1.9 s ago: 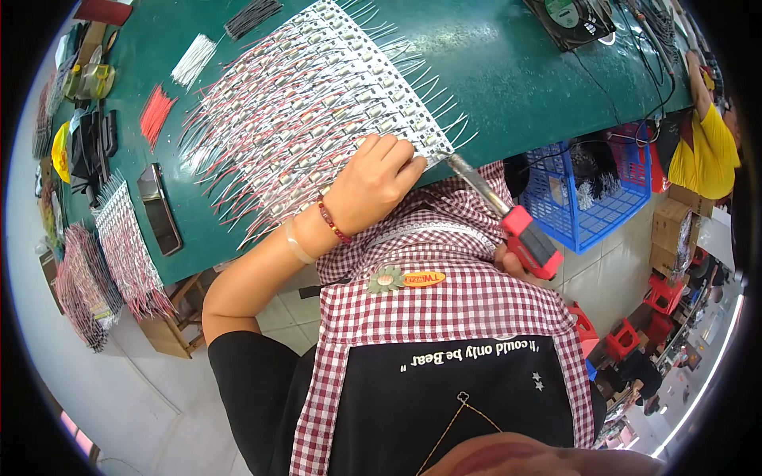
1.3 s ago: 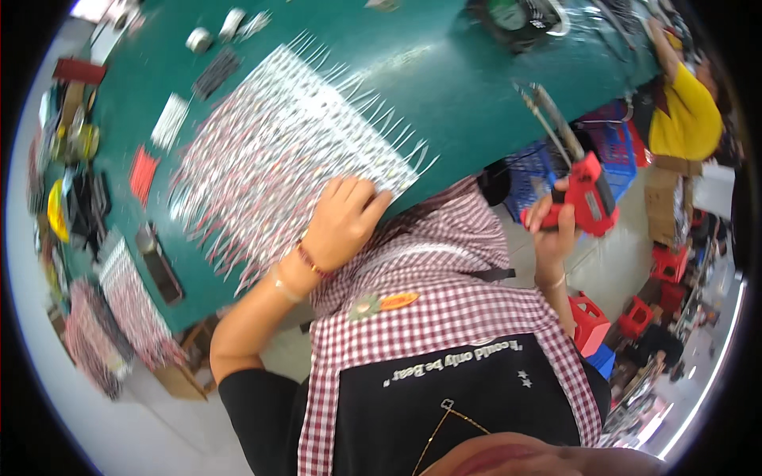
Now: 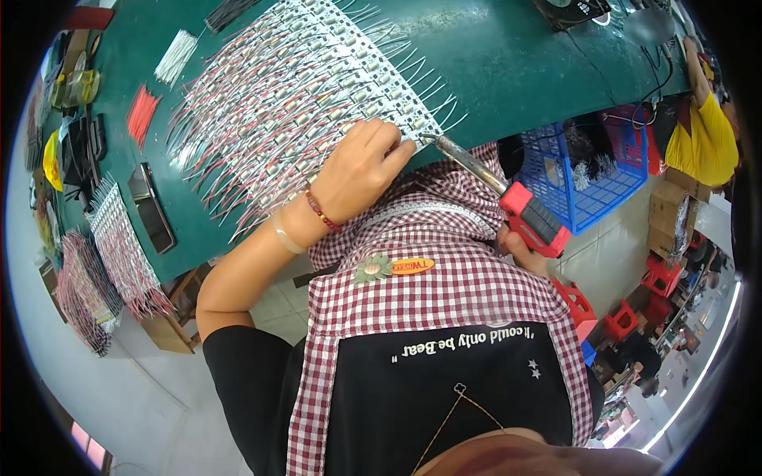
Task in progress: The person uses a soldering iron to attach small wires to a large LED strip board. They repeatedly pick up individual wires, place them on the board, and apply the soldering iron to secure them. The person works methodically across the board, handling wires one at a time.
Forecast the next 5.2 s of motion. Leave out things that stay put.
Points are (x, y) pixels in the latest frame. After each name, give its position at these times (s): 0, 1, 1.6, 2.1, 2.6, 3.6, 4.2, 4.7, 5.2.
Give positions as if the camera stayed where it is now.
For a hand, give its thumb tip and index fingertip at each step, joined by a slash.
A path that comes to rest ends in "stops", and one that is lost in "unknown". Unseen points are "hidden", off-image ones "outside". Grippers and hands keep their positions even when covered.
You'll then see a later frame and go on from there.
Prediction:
red soldering gun: (527, 215) (511, 221) (537, 211) (587, 128) (596, 82) (616, 66) (620, 68) (625, 71) hidden
small bunch of white wires: hidden hidden hidden hidden (184, 55) (176, 57) (194, 52) (150, 53) (183, 47)
left hand: (396, 160)/(410, 147) (395, 162)/(410, 148) (396, 162)/(411, 150) (322, 165)/(336, 153) (190, 61)/(184, 59) (167, 53)/(180, 42) (201, 54)/(192, 55) (152, 54)/(153, 50) (174, 40)/(185, 35)
right hand: (501, 236)/(502, 227) (492, 236)/(497, 223) (503, 229)/(504, 220) (582, 155)/(556, 128) (592, 103)/(561, 79) (609, 86)/(579, 59) (613, 88)/(581, 60) (617, 91)/(588, 64) unknown

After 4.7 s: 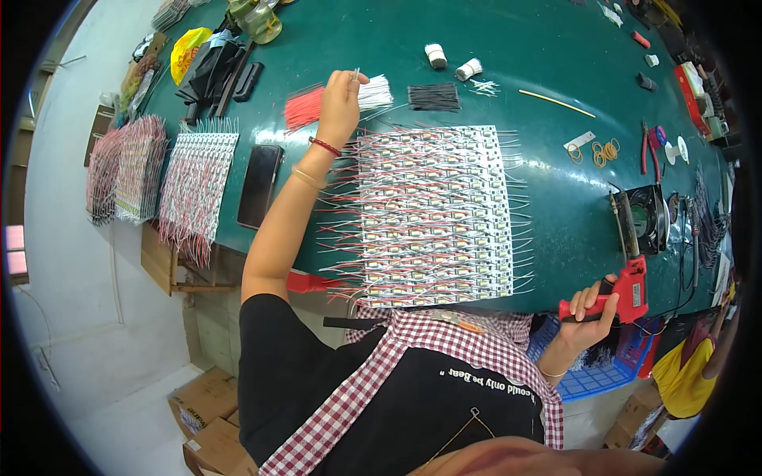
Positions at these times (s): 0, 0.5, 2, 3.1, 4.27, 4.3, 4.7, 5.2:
red soldering gun: (630, 284) hidden (626, 283) (541, 221) (526, 230) (525, 230) (520, 232) (531, 234)
small bunch of white wires: (356, 79) (383, 101) (377, 94) (491, 243) (492, 241) (491, 241) (490, 248) (493, 248)
left hand: (358, 81)/(359, 78) (382, 90)/(390, 92) (382, 95)/(390, 88) (494, 245)/(492, 247) (495, 252)/(492, 252) (495, 251)/(492, 252) (498, 258)/(500, 258) (498, 252)/(495, 252)

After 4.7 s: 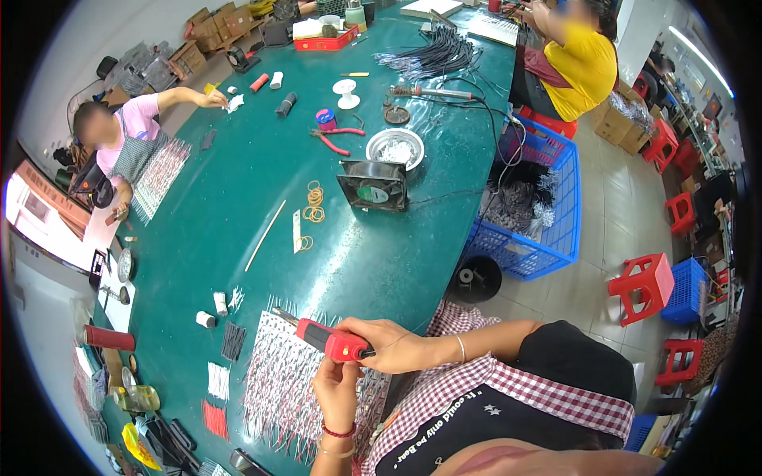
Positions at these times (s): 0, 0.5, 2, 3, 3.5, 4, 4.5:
red soldering gun: (329, 340) (335, 329) (332, 328) (330, 308) (336, 306) (354, 255) (304, 283)
small bunch of white wires: (339, 363) (344, 357) (346, 356) (339, 353) (342, 352) (262, 365) (259, 334)
left hand: (352, 358)/(354, 355) (349, 354)/(349, 356) (348, 355)/(347, 352) (341, 357)/(342, 357) (338, 358)/(339, 360) (269, 369)/(265, 365) (261, 346)/(262, 332)
right hand: (357, 359)/(336, 332) (354, 351)/(341, 321) (359, 350)/(339, 322) (346, 345)/(349, 335) (352, 343)/(354, 340) (362, 278)/(355, 274) (314, 306)/(320, 306)

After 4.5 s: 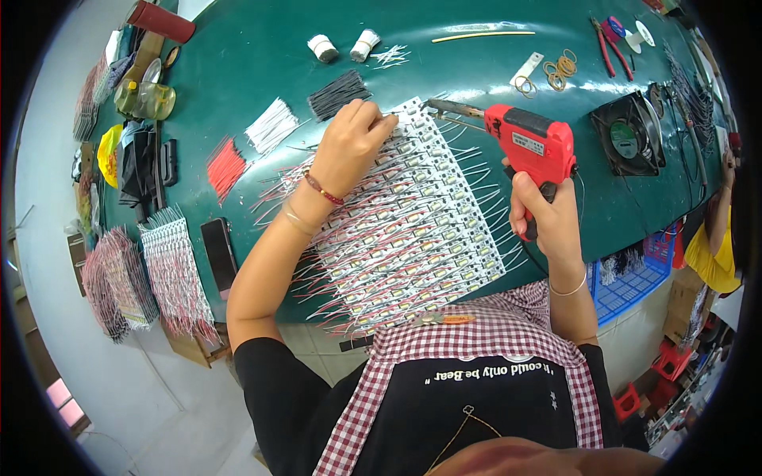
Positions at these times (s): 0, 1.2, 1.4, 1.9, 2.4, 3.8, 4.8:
red soldering gun: (526, 139) (497, 139) (513, 135) (495, 147) (496, 151) (505, 167) (522, 162)
small bunch of white wires: (388, 118) (394, 112) (394, 111) (394, 111) (394, 110) (405, 124) (400, 123)
right hand: (516, 173)/(509, 173) (486, 172)/(490, 179) (499, 169)/(500, 176) (481, 183)/(488, 180) (481, 186)/(489, 182) (490, 198)/(497, 205) (504, 197)/(507, 196)

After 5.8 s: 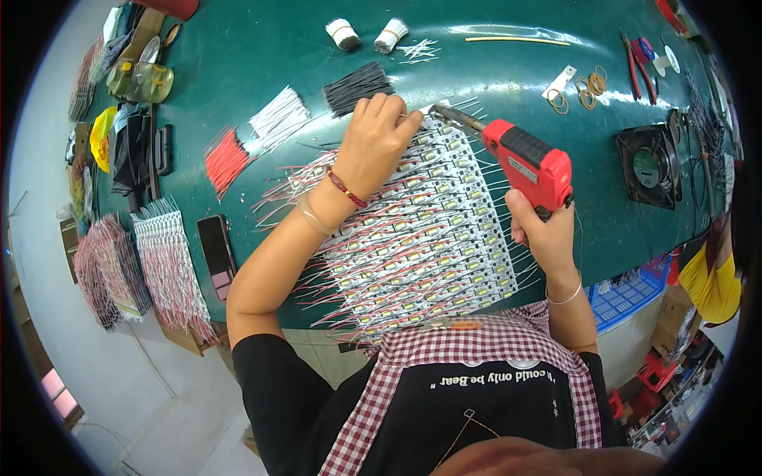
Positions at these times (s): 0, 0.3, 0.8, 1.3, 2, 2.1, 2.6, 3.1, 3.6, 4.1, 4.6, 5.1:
red soldering gun: (524, 159) (527, 160) (567, 166) (708, 257) (687, 264) (670, 263) (540, 205) (525, 204) (529, 202) (549, 200) (528, 204) (560, 214)
small bunch of white wires: (416, 112) (415, 111) (415, 113) (410, 129) (403, 152) (410, 152) (427, 150) (429, 145) stops
left hand: (402, 128)/(419, 117) (402, 129)/(419, 118) (402, 130)/(418, 118) (385, 132)/(397, 123) (396, 166)/(405, 159) (400, 165)/(414, 158) (413, 165)/(433, 157) (413, 162)/(432, 154) stops
right hand: (507, 194)/(511, 198) (510, 195)/(512, 189) (547, 198)/(541, 179) (694, 265)/(692, 238) (671, 263)/(668, 239) (652, 270)/(648, 241) (522, 236)/(523, 233) (508, 231)/(513, 238) (511, 234)/(515, 239) (526, 231)/(527, 231) (509, 234)/(513, 233) (543, 242)/(535, 246)

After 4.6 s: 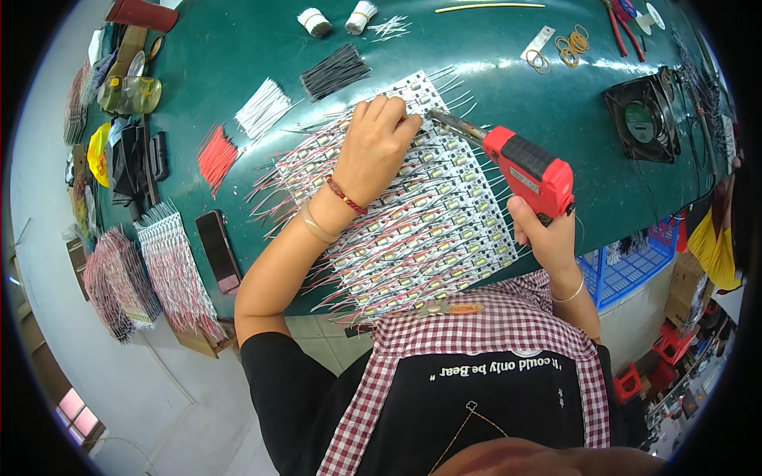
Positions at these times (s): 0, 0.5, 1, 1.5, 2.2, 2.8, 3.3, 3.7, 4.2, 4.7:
red soldering gun: (525, 167) (562, 174) (542, 184) (544, 189) (557, 192) (551, 212) (552, 217) (549, 217) (568, 226) (550, 238)
small bunch of white wires: (414, 114) (415, 113) (424, 132) (425, 130) (427, 130) (435, 146) (436, 146) (439, 152) (443, 161) (444, 160)
left hand: (400, 132)/(418, 121) (400, 131)/(418, 120) (410, 150)/(430, 137) (412, 149)/(430, 135) (413, 152)/(429, 140) (420, 166)/(439, 154) (423, 167)/(441, 154) unknown
right hand: (508, 201)/(513, 200) (546, 206)/(538, 212) (528, 216)/(525, 209) (521, 222)/(523, 216) (535, 226)/(535, 220) (528, 244)/(529, 236) (525, 248)/(528, 236) (524, 248)/(526, 238) (542, 256)/(537, 235) (524, 268)/(523, 262)

